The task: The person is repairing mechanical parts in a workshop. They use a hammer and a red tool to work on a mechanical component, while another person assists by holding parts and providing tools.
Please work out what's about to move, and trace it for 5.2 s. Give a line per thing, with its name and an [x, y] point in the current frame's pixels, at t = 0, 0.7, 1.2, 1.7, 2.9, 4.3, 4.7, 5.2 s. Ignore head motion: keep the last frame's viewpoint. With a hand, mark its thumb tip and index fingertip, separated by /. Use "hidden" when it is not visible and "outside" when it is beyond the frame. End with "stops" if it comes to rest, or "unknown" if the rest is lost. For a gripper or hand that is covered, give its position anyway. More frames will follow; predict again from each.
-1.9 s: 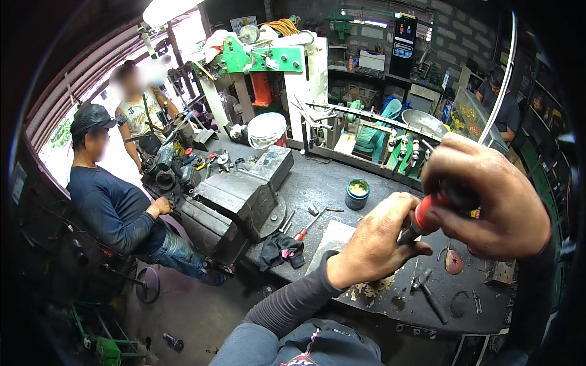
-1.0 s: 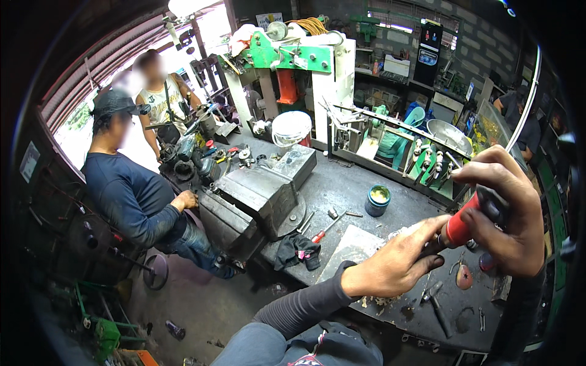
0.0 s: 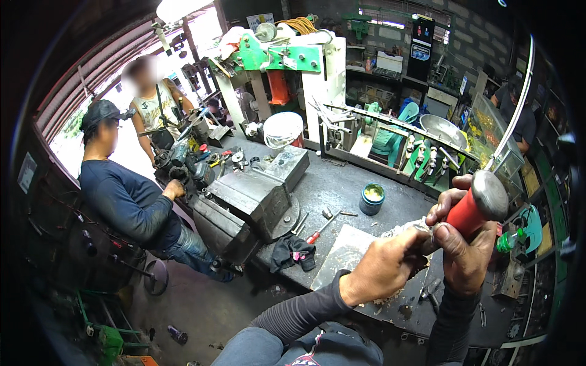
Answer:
red-handled impact driver: [465, 215] [460, 223] [463, 223] [471, 180] [461, 329] [488, 291] [497, 278] [461, 290]
metal alternator with pump housing: [407, 238] [407, 238] [393, 248] [393, 252] [332, 257] [408, 255] stops
small dark screw: hidden hidden hidden hidden hidden hidden [388, 256] [380, 209]
left hand: [420, 264]/[419, 239] [412, 262]/[416, 233] [391, 275]/[395, 257] [393, 255]/[392, 245] [317, 294]/[319, 289] [412, 320]/[421, 304] [399, 257]/[401, 251] [388, 222]/[392, 212]
right hand: [440, 228]/[456, 176] [427, 231]/[440, 184] [419, 225]/[416, 228] [432, 195]/[424, 210] [448, 329]/[443, 336] [459, 285]/[447, 287] [487, 287]/[484, 271] [446, 298]/[464, 285]

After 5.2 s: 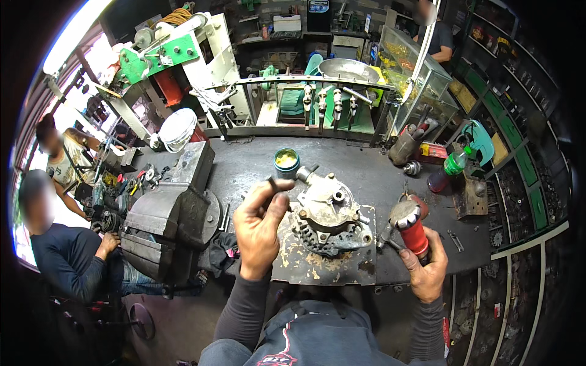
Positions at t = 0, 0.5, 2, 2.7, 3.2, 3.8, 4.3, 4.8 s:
red-handled impact driver: [414, 238] [416, 225] [336, 201] [388, 154] [336, 172] [313, 161] [355, 177] [359, 164]
ball-peen hammer: [390, 242] [390, 242] [390, 242] [390, 242] [390, 242] [394, 245] [435, 189] hidden
small dark screw: [273, 184] [304, 216] hidden hidden hidden hidden hidden hidden
left hand: [286, 195]/[289, 182] [309, 227]/[308, 211] [308, 235]/[316, 215] [315, 230]/[320, 214] [330, 237]/[312, 151] [371, 169]/[349, 154] [380, 203]/[378, 172] [400, 185]/[378, 170]
right hand: [398, 252]/[417, 230] [450, 229]/[434, 202] [378, 176]/[347, 166] [323, 165]/[340, 147] [334, 198]/[326, 134] [393, 251]/[399, 240] [427, 205]/[427, 198] unknown

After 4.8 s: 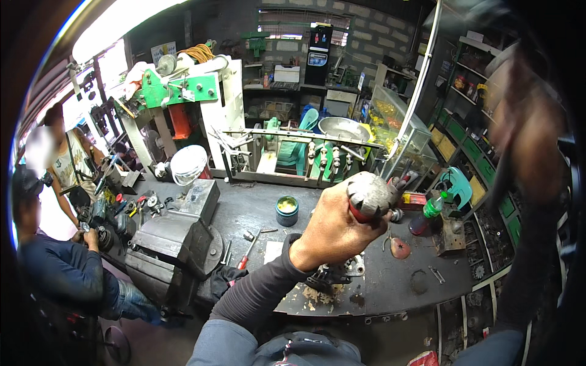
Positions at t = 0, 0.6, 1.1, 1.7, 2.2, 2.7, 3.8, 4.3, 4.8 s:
red-handled impact driver: [366, 203] [364, 204] [382, 201] [376, 205] [364, 207] [384, 196] [380, 209] [383, 223] [382, 216]
ball-peen hammer: [508, 137] [535, 171] [472, 159] [525, 148] [436, 222] [383, 252] hidden hidden [359, 281]
metal alternator with pump housing: [337, 269] [337, 269] [337, 269] [337, 269] [337, 269] [337, 269] [311, 251] [311, 248] [304, 255]
left hand: [392, 215]/[378, 207] [385, 212]/[379, 197] [405, 206]/[390, 190] [399, 216]/[387, 212] [404, 224]/[386, 207] [405, 212]/[394, 189] [364, 257]/[364, 230] [352, 262]/[361, 230] [364, 249]/[360, 229]
right hand: [485, 117]/[464, 86] [544, 89]/[529, 91] [460, 178]/[457, 167] [451, 166]/[453, 131] [429, 241]/[430, 228] [387, 257]/[389, 248] [412, 199]/[387, 186] [415, 199]/[401, 171] [392, 212]/[378, 183]

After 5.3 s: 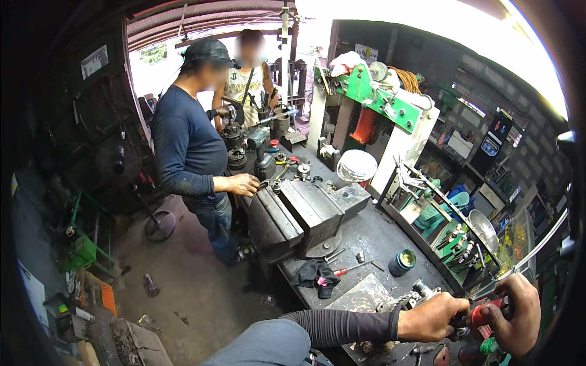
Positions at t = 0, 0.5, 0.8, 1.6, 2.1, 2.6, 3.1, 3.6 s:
red-handled impact driver: [483, 314] [482, 309] [484, 306] [489, 306] [488, 305] [487, 297] [487, 309] [492, 309]
left hand: [449, 331]/[462, 317] [452, 325]/[467, 301] [454, 324]/[468, 301] [458, 331]/[471, 316] [462, 329]/[469, 316] [462, 321]/[468, 305] [462, 321]/[470, 306] [464, 328]/[473, 311]
right hand: [484, 317]/[502, 296] [497, 302]/[500, 282] [493, 303]/[498, 285] [492, 313]/[496, 290] [489, 316]/[497, 284] [493, 309]/[497, 287] [501, 304]/[503, 286] [498, 311]/[500, 293]

